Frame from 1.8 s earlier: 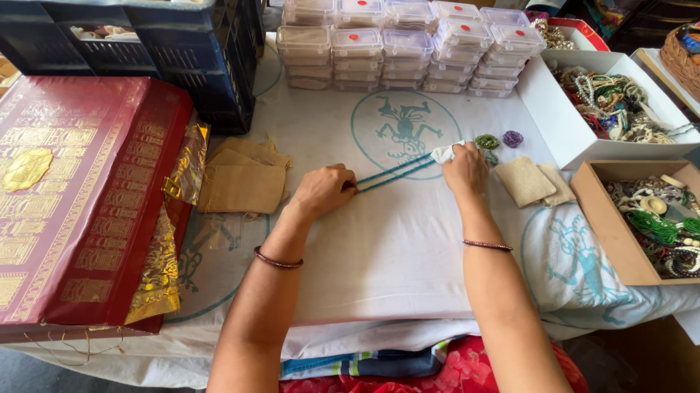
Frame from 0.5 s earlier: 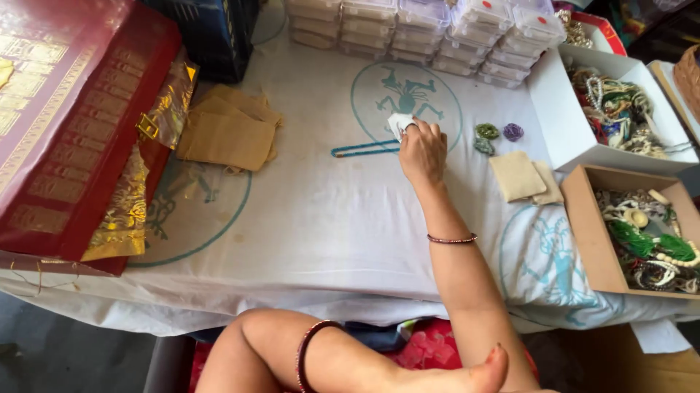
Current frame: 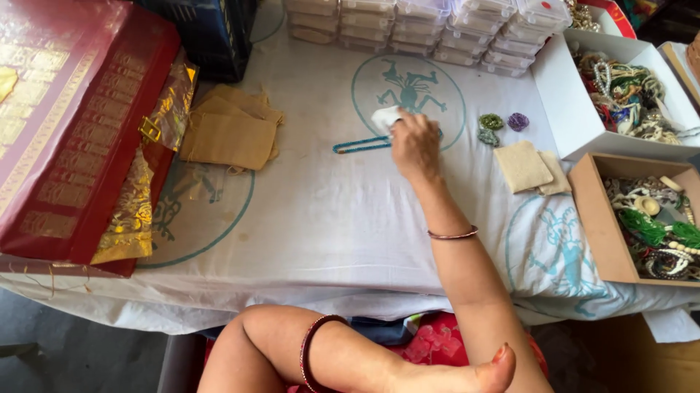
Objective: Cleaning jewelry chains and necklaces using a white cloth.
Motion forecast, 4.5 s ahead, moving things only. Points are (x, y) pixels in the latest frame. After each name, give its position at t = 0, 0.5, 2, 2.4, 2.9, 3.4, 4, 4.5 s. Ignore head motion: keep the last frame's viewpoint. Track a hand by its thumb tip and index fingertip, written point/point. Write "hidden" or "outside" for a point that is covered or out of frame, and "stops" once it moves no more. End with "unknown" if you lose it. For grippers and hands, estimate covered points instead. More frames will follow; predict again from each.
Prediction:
teal bead necklace: (366, 144) (369, 147) (397, 145) (428, 138) (401, 141) (386, 129) (380, 142) (367, 148)
white cloth: (387, 119) (395, 123) (441, 127) (369, 137) (462, 132) (475, 136) (489, 167) (420, 126)
right hand: (394, 128)/(396, 128) (402, 132)/(401, 125) (447, 137)/(433, 128) (383, 151)/(373, 145) (466, 147)/(465, 137) (424, 143)/(434, 130) (432, 149)/(436, 143) (393, 135)/(398, 130)

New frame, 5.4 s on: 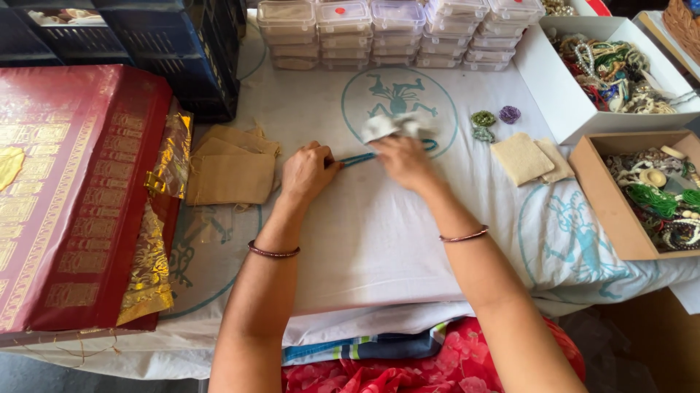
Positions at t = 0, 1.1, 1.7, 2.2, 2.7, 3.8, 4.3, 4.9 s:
teal bead necklace: (363, 158) (389, 150) (367, 155) (415, 139) (376, 152) (369, 157) (422, 142) (377, 156)
white cloth: (396, 128) (443, 114) (398, 125) (358, 133) (396, 120) (402, 122) (364, 150) (411, 127)
right hand: (378, 159)/(368, 146) (431, 130)/(424, 129) (392, 141)/(384, 141) (360, 151)/(358, 145) (410, 141)/(412, 135) (415, 126)/(423, 130) (362, 164)/(364, 154) (421, 140)/(421, 115)

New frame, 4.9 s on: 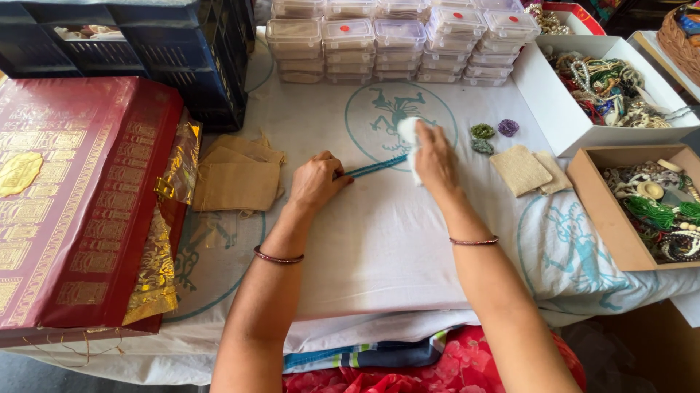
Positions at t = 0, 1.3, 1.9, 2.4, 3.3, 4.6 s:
teal bead necklace: (378, 166) (364, 169) (422, 151) (383, 162) (375, 163) (385, 161)
white cloth: (411, 139) (374, 154) (363, 154) (415, 136) (391, 139) (423, 150)
right hand: (422, 151)/(421, 127) (391, 157)/(380, 161) (383, 152)/(379, 159) (420, 147)/(417, 148) (413, 145)/(402, 144) (426, 149)/(422, 150)

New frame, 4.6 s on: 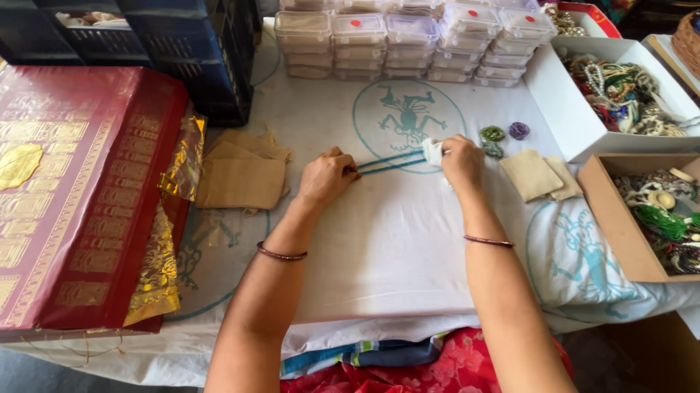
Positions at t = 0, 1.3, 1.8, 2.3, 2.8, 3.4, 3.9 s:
teal bead necklace: (394, 162) (386, 164) (428, 155) (408, 164) (374, 163) (378, 170) (392, 155)
white cloth: (433, 152) (414, 146) (361, 161) (469, 164) (493, 164) (421, 166) (439, 155)
left hand: (359, 175)/(352, 170) (355, 171)/(347, 170) (352, 173)/(347, 159) (353, 171)/(349, 164) (360, 151)/(361, 153) (348, 165)/(340, 161) (351, 171)/(344, 169)
right hand: (435, 150)/(431, 151) (417, 148)/(415, 146) (374, 162)/(371, 156) (477, 149)/(484, 139) (381, 157)/(378, 149) (433, 148)/(423, 141) (447, 152)/(438, 146)

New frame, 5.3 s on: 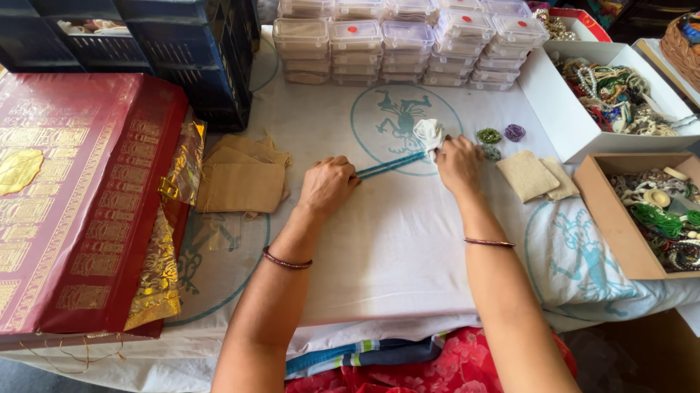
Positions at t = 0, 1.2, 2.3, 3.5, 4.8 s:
teal bead necklace: (393, 165) (410, 159) (384, 167) (379, 177) (393, 171)
white cloth: (431, 136) (416, 184) (431, 157) (386, 155) (432, 170)
right hand: (434, 152)/(438, 153) (366, 167)/(357, 158) (411, 154)/(411, 144) (392, 157)/(391, 138) (423, 156)/(423, 155)

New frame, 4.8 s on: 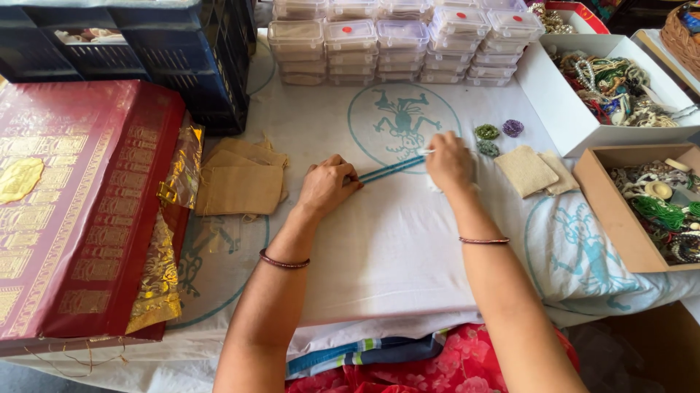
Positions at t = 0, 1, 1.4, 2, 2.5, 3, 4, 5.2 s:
teal bead necklace: (394, 168) (382, 172) (373, 170) (432, 158) (403, 173) (372, 178) (365, 166) (387, 167)
white cloth: (433, 166) (436, 155) (418, 150) (386, 162) (468, 154) (469, 169) (469, 169) (459, 153)
left hand: (360, 185)/(354, 179) (358, 180)/(351, 176) (352, 175)/(348, 172) (349, 175)/(345, 171) (355, 173)/(343, 176) (352, 177)/(347, 174) (349, 148)/(361, 155) (332, 166)/(327, 158)
right hand: (425, 152)/(424, 151) (417, 152)/(412, 152) (397, 159)/(384, 155) (369, 168)/(359, 165) (477, 150)/(475, 162) (374, 176)/(369, 161) (369, 161)/(373, 159) (455, 152)/(456, 140)

